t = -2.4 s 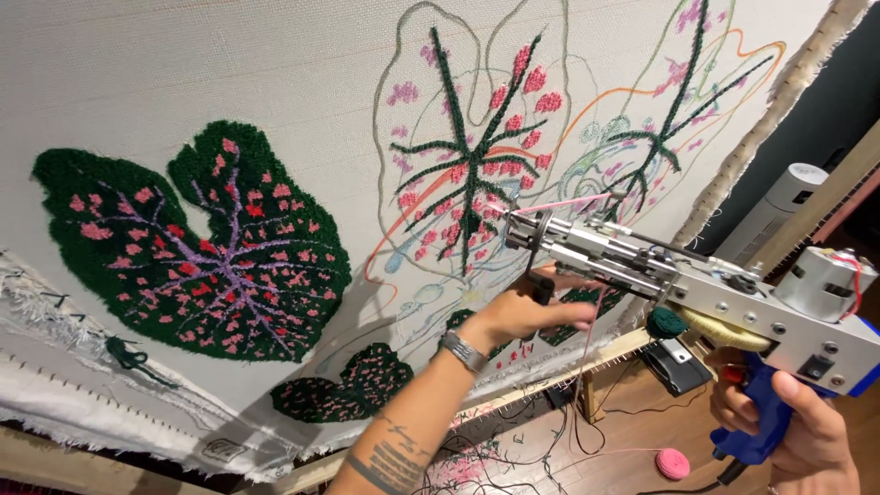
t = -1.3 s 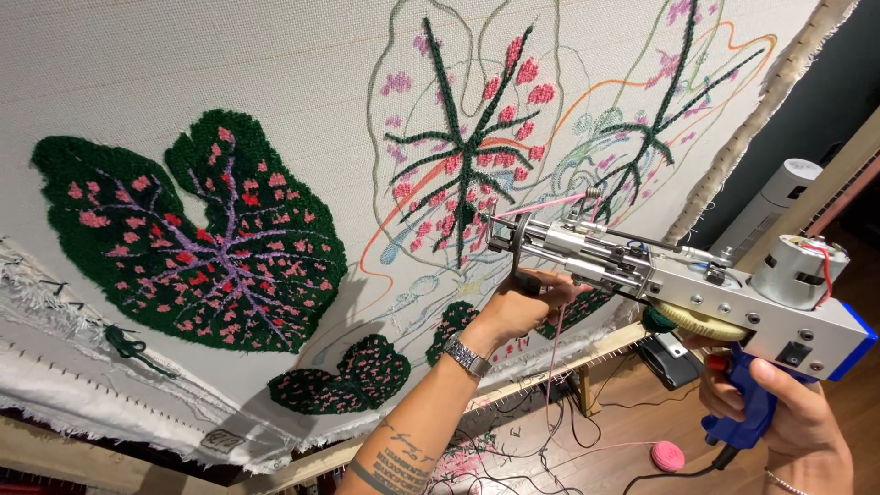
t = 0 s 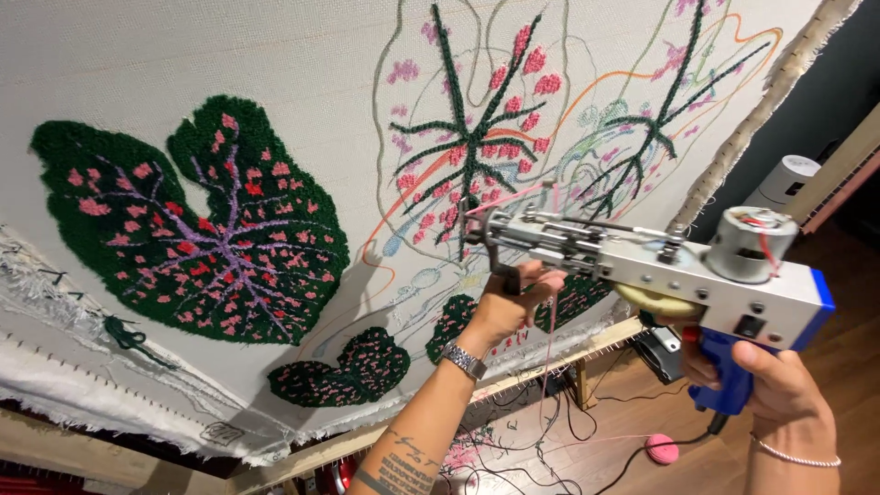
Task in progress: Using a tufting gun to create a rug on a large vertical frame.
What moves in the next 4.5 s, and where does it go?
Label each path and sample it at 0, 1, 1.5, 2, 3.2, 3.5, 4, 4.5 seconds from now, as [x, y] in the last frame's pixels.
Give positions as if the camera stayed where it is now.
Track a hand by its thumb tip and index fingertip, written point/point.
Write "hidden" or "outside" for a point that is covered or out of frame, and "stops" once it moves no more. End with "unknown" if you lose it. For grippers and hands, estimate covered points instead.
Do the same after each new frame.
silver and blue tufting gun: [657, 275] [442, 222] [457, 261] [426, 292] [558, 268] [559, 258] [585, 254] [633, 240]
pink yarn strand: [553, 305] [534, 371] hidden hidden [460, 337] [462, 337] [465, 337] [496, 309]
left hand: [553, 288]/[553, 272] [398, 259]/[401, 265] [406, 276]/[417, 282] [388, 292]/[391, 282] [453, 278]/[464, 286] [454, 276]/[468, 280] [474, 269]/[477, 264] [511, 260]/[490, 234]
right hand: [744, 353]/[693, 334] outside unknown

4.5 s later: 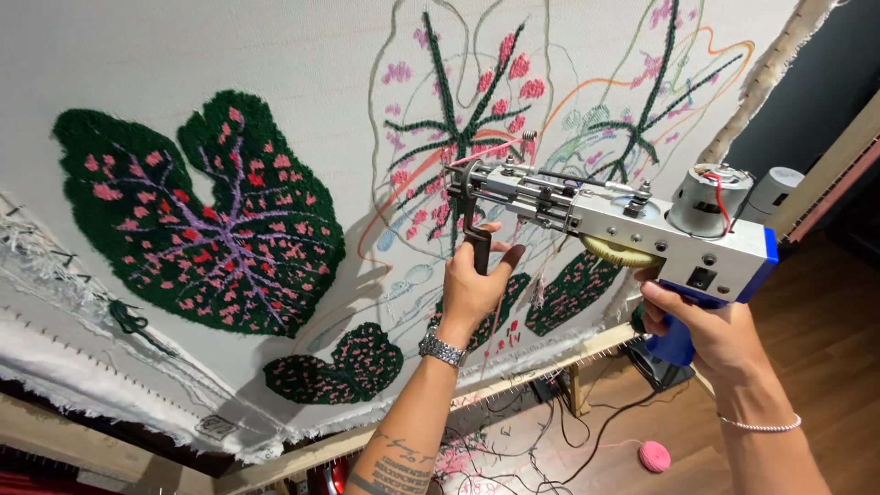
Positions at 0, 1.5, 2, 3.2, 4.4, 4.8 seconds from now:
silver and blue tufting gun: [626, 231] [623, 243] [600, 243] [595, 243] [590, 248] [583, 246]
pink yarn strand: [500, 296] [511, 284] [494, 292] [487, 294] [480, 293] [476, 294]
left hand: [515, 250]/[496, 227] [507, 248]/[508, 246] [489, 246]/[490, 246] [484, 250]/[487, 249] [476, 253]/[480, 253] [468, 260]/[475, 253]
right hand: [649, 289]/[648, 277] [659, 320]/[647, 302] [637, 315]/[625, 297] [633, 318]/[618, 298] [626, 321]/[610, 300] [619, 317]/[603, 296]

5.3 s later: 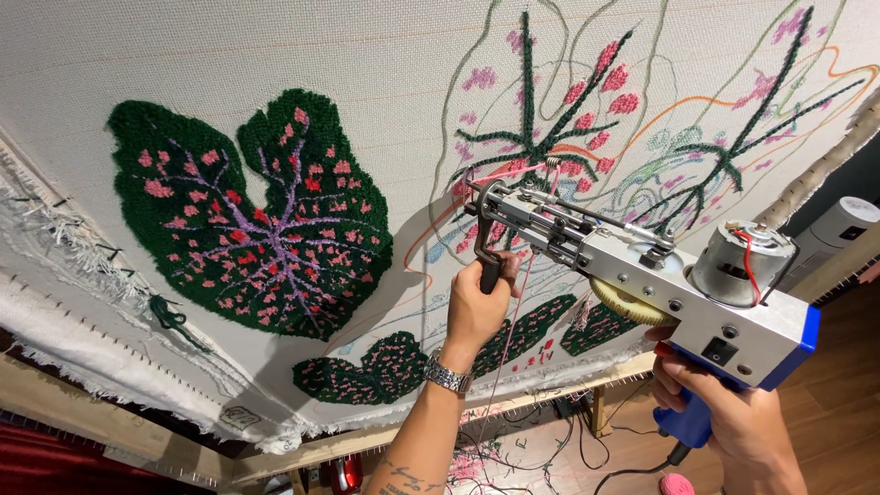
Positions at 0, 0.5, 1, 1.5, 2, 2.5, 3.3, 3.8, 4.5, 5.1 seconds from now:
silver and blue tufting gun: [641, 278] [646, 281] [667, 287] [660, 284] [655, 280] [633, 269] [595, 264] [603, 266] [668, 287] [699, 292]
pink yarn strand: [517, 309] [518, 311] [535, 310] [529, 312] [521, 309] [520, 303] [495, 297] [481, 327] [525, 313] [560, 312]
left hand: [510, 267]/[517, 265] [513, 272]/[518, 268] [532, 273]/[535, 272] [527, 269]/[529, 270] [523, 267]/[525, 267] [519, 253]/[519, 257] [505, 236]/[507, 238] [506, 235]/[505, 236] [553, 263]/[563, 263] [463, 183]/[487, 182]
right hand: [673, 366]/[654, 337] [678, 367]/[661, 345] [699, 380]/[681, 359] [690, 372]/[670, 347] [684, 370]/[666, 341] [660, 360]/[647, 330] [617, 356]/[612, 332] [631, 357]/[626, 334] [701, 384]/[700, 361] [734, 392]/[718, 367]

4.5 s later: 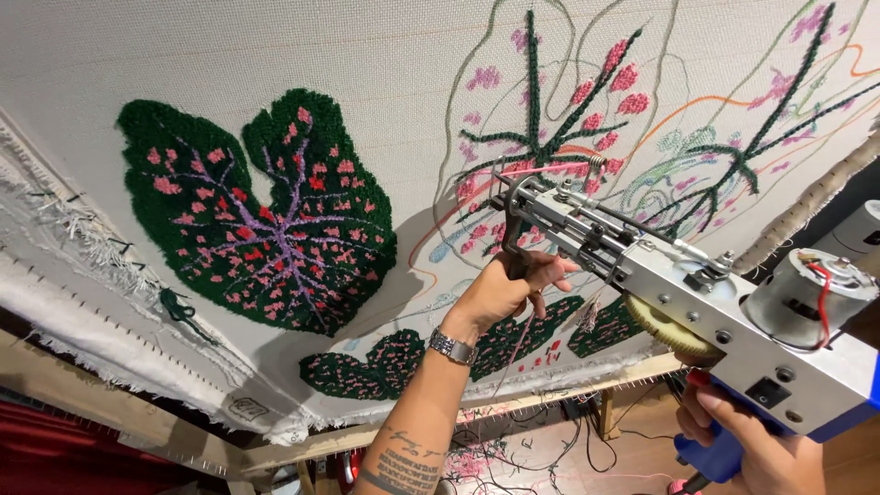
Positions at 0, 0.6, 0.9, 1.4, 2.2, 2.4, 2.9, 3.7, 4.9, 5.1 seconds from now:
silver and blue tufting gun: [679, 297] [712, 302] [709, 309] [673, 295] [656, 284] [658, 285] [649, 277] [610, 259] [676, 290] [657, 283]
pink yarn strand: [529, 319] [566, 318] [560, 323] [536, 321] [522, 320] [522, 318] [525, 312] [501, 308] [532, 317] [527, 309]
left hand: [560, 269]/[571, 269] [469, 184]/[494, 184] [488, 202]/[502, 202] [526, 282]/[556, 254] [550, 289]/[542, 297] [553, 288]/[543, 295] [544, 269]/[555, 274] [530, 246]/[529, 239] [566, 281]/[560, 281] [559, 280]/[556, 279]
right hand: [710, 398]/[710, 374] [744, 408]/[728, 381] [741, 416]/[730, 391] [708, 394]/[702, 372] [693, 379]/[687, 356] [694, 381]/[688, 360] [685, 375]/[677, 354] [627, 351]/[621, 333] [713, 388]/[702, 364] [693, 376]/[683, 348]

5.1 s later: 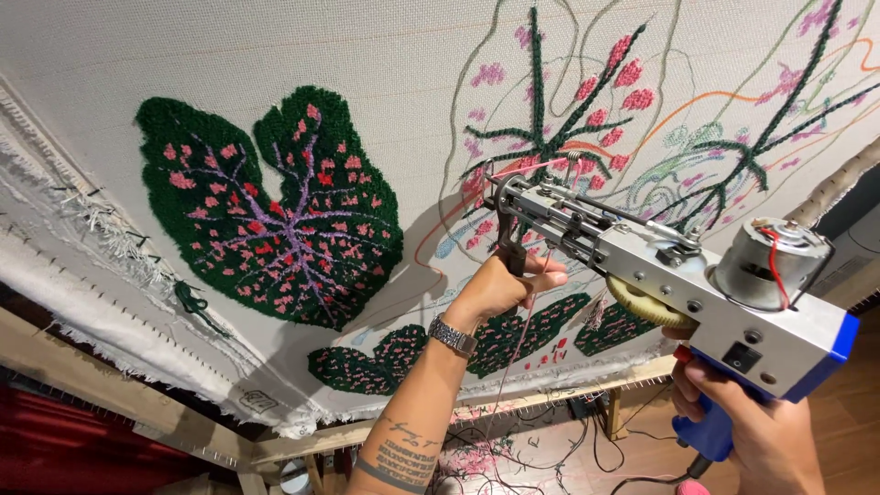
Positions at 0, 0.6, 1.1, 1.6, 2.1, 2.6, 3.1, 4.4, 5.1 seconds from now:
silver and blue tufting gun: [660, 278] [621, 251] [614, 247] [655, 264] [711, 288] [686, 287] [668, 282] [639, 253] [687, 280]
pink yarn strand: [531, 305] [524, 289] [514, 295] [530, 296] [549, 311] [543, 310] [534, 312] [513, 311] [552, 307]
left hand: [562, 276]/[560, 275] [549, 246]/[545, 240] [540, 234]/[530, 229] [561, 255]/[555, 241] [586, 264]/[592, 267] [570, 268]/[578, 272] [565, 277]/[568, 272] [553, 238]/[547, 236] [569, 266]/[576, 269]
right hand: [695, 370]/[685, 342] [650, 342]/[641, 317] [641, 333]/[640, 313] [690, 358]/[680, 331] [751, 388]/[738, 371] [724, 384]/[705, 355] [705, 376]/[688, 344] [664, 342]/[657, 318] [727, 380]/[711, 358]

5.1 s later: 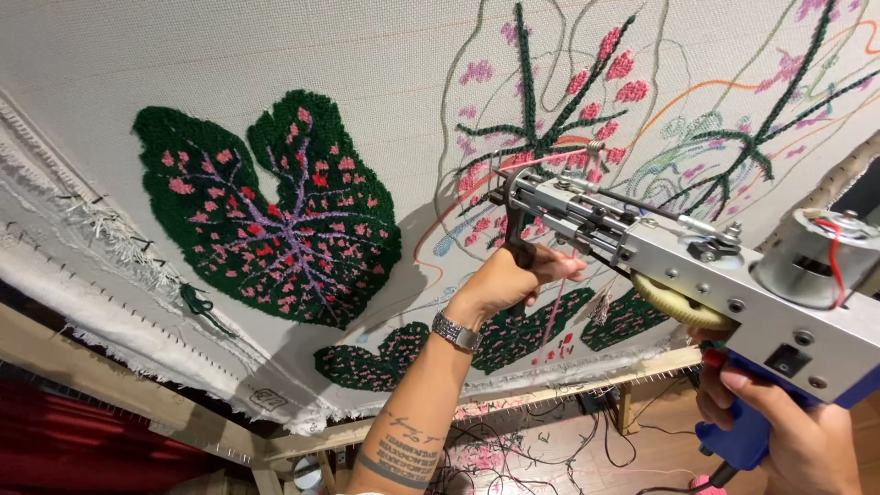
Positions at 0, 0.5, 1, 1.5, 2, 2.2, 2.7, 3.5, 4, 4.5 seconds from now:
silver and blue tufting gun: [692, 276] [666, 267] [628, 249] [625, 248] [649, 268] [683, 280] [664, 273] [629, 250] [641, 254] [688, 279]
pink yarn strand: [555, 305] [549, 303] [538, 284] [524, 302] [540, 300] [547, 312] [547, 307] [541, 282] [543, 299] [550, 309]
left hand: [571, 265]/[579, 267] [562, 260]/[570, 263] [552, 239]/[555, 240] [546, 232]/[549, 228] [551, 252]/[551, 248] [558, 274]/[573, 256] [573, 272]/[575, 270] [555, 240]/[557, 241] [562, 242]/[558, 237] [563, 279]/[579, 260]
right hand: [734, 378]/[718, 355] [704, 358]/[692, 332] [662, 341]/[656, 317] [649, 338]/[645, 320] [683, 360]/[677, 333] [722, 381]/[715, 358] [710, 370]/[700, 348] [659, 341]/[654, 320] [667, 350]/[659, 327] [729, 377]/[714, 353]

